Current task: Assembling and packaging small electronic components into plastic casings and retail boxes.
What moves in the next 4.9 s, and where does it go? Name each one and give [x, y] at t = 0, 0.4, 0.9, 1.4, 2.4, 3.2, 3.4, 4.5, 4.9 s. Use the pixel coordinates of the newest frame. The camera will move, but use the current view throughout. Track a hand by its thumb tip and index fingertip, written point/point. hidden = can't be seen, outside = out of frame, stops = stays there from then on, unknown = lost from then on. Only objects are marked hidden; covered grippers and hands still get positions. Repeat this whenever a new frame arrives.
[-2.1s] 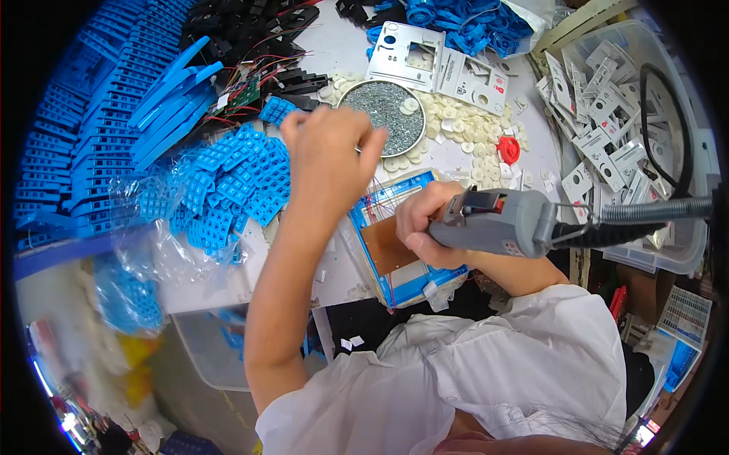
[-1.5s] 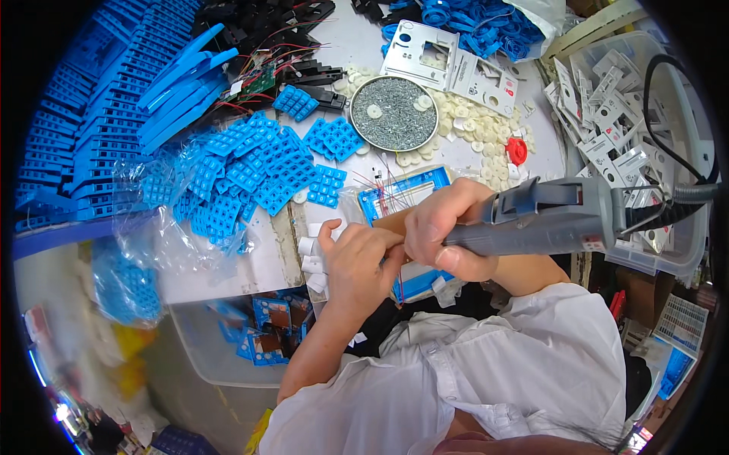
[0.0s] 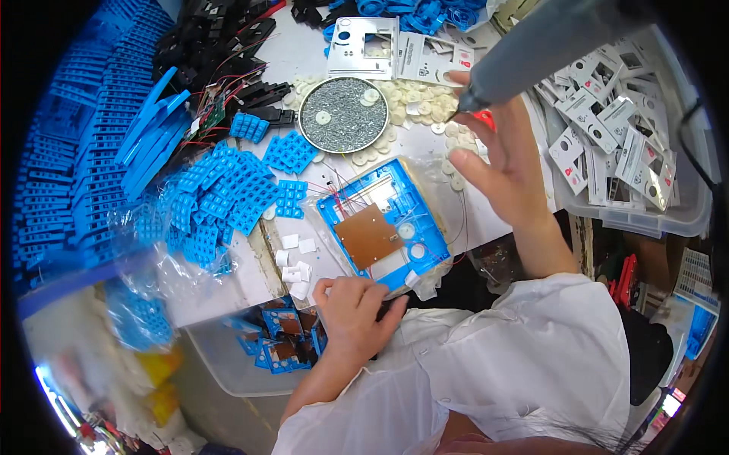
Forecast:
small brown wired circuit board: [411, 278] [411, 278] [393, 272] [387, 270] [387, 259] [384, 257] [388, 258] [383, 257] [384, 263]
left hand: [396, 302]/[384, 291] [405, 289]/[397, 279] [387, 286]/[379, 282] [387, 279]/[383, 275] [387, 279]/[385, 269] [386, 267]/[382, 265] [388, 265]/[387, 264] [394, 267]/[385, 250] [372, 272]/[379, 261]
right hand: [452, 155]/[479, 68] [456, 245]/[447, 221] [412, 284]/[414, 276] [403, 265]/[400, 256] [398, 255]/[396, 252] [402, 258]/[401, 251] [406, 264]/[400, 256] stops

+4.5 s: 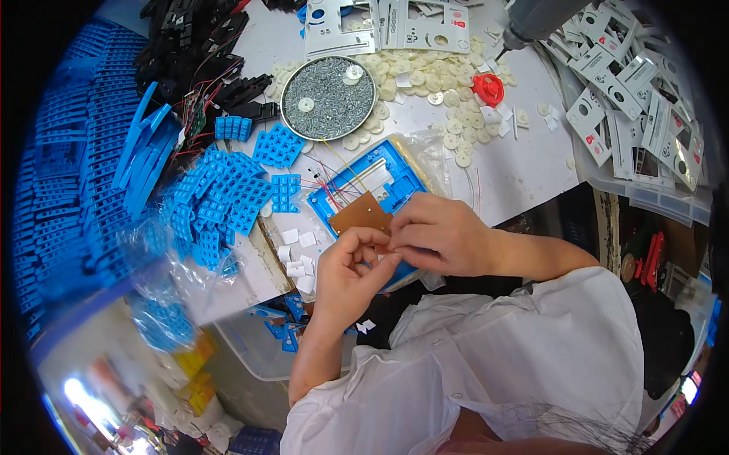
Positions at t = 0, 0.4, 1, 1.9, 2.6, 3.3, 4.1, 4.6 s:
small white square piece: hidden hidden hidden hidden [363, 327] [347, 272] [359, 284] [352, 283]
left hand: [396, 257]/[386, 239] [374, 263]/[378, 252] [367, 284]/[376, 274] [366, 279]/[374, 270] [376, 328]/[370, 324] [344, 282]/[341, 271] [358, 297]/[348, 286] [351, 293]/[343, 284]
right hand: [404, 253]/[403, 246] [405, 256]/[399, 245] [416, 275]/[414, 269] [412, 278]/[401, 261] [409, 280]/[393, 264] [414, 271]/[382, 261] [413, 284]/[382, 258] [415, 287]/[378, 262]

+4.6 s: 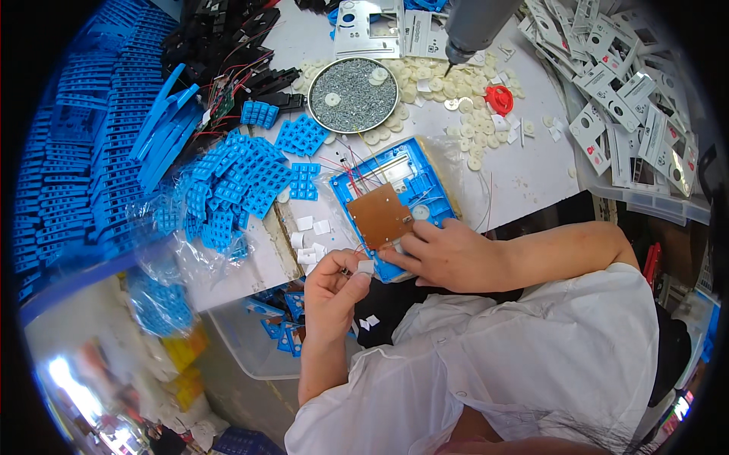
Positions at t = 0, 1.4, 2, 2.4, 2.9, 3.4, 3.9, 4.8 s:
small white square piece: [366, 267] hidden hidden hidden hidden hidden hidden [376, 296]
left hand: [364, 278]/[357, 269] [427, 330]/[427, 314] [434, 256]/[434, 239] [432, 266]/[439, 242] [432, 263]/[440, 239] [429, 261]/[441, 241] [425, 267]/[452, 244] [355, 193]/[335, 184]
right hand: [423, 281]/[390, 253] [439, 250]/[434, 240] [458, 245]/[456, 236] [459, 258]/[456, 246] [464, 245]/[464, 237] [463, 243]/[461, 236] [465, 236]/[463, 227] [378, 178]/[365, 148]

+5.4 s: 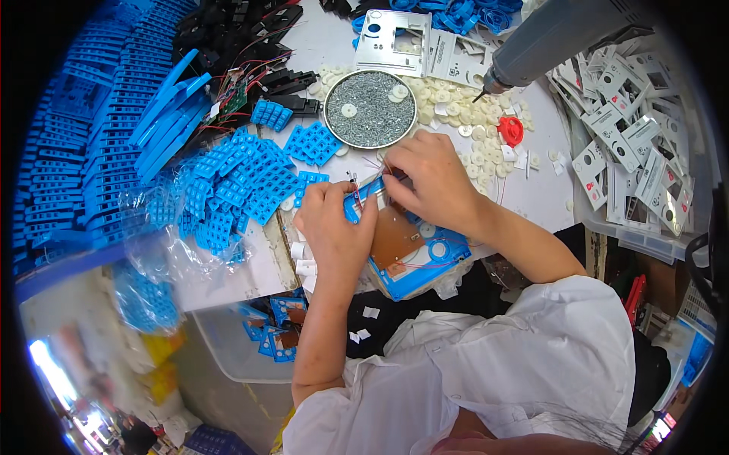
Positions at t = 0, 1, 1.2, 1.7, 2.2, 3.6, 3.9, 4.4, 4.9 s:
left hand: [368, 203]/[352, 190] [361, 198]/[353, 191] [355, 198]/[347, 193] [329, 209]/[323, 202] [363, 193]/[355, 186] [391, 207]/[392, 204] [397, 208]/[397, 207] [406, 224]/[404, 214] [406, 221]/[401, 215]
right hand: [393, 178]/[396, 172] [370, 172]/[362, 163] [390, 176]/[391, 171] [414, 228]/[416, 224] [422, 221]/[413, 214] [430, 231]/[424, 214] [431, 231]/[416, 210] [425, 235]/[419, 217] [440, 228]/[432, 210]

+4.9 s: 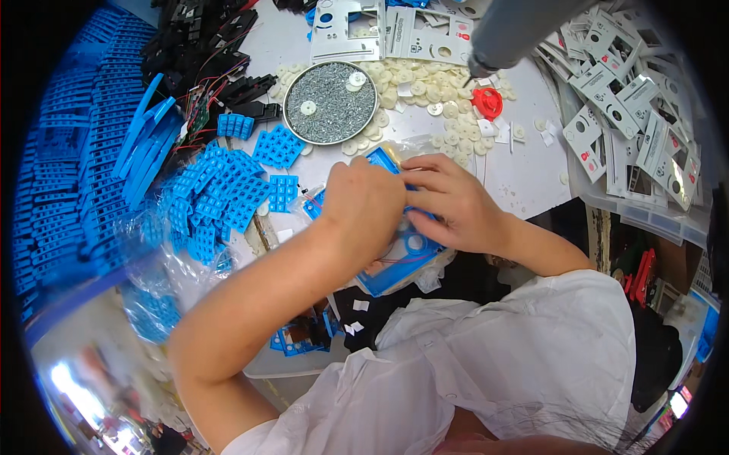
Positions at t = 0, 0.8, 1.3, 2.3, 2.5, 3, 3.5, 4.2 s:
left hand: [380, 213]/[375, 208] [349, 187]/[345, 183] [349, 204]/[347, 198] [303, 183]/[296, 185] [318, 193]/[312, 188] [343, 206]/[336, 203] [347, 215]/[341, 212] [354, 223]/[349, 218]
right hand: [414, 218]/[401, 201] [403, 221]/[387, 204] [396, 224]/[378, 202] [406, 232]/[383, 205] [402, 222]/[376, 201] [350, 200]/[348, 191] [376, 222]/[355, 198] [399, 227]/[356, 203]

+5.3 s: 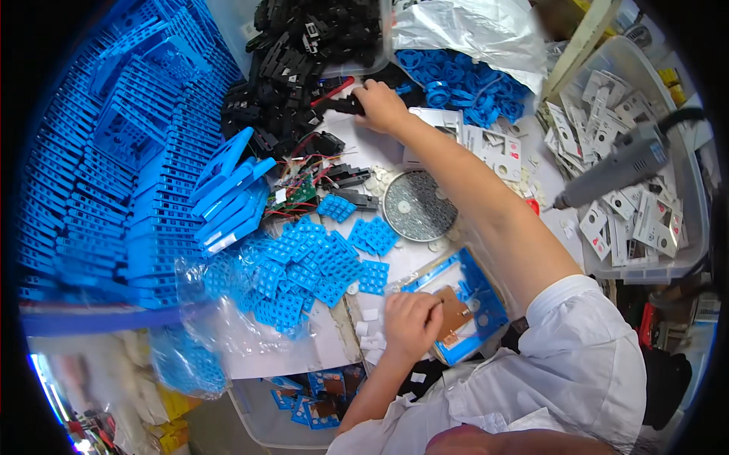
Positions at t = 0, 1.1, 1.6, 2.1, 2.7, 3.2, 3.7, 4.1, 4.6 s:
long black plastic part: [345, 106] [455, 311] [455, 314] [450, 321] [450, 316] [448, 315] [450, 316] [451, 313] [445, 311]
left hand: [437, 304]/[436, 302] [433, 311]/[435, 306] [434, 314]/[439, 308] [433, 316]/[435, 309] [445, 331]/[435, 308] [444, 331]/[436, 305] [443, 329]/[435, 304] [431, 310]/[431, 306] [426, 312]/[421, 306]
right hand: [360, 117]/[359, 98] [474, 312]/[455, 289] [477, 315]/[453, 299] [471, 321]/[447, 307] [469, 321]/[448, 304] [468, 318]/[453, 306] [468, 323]/[452, 306] [470, 320]/[449, 300] [460, 317]/[439, 296]

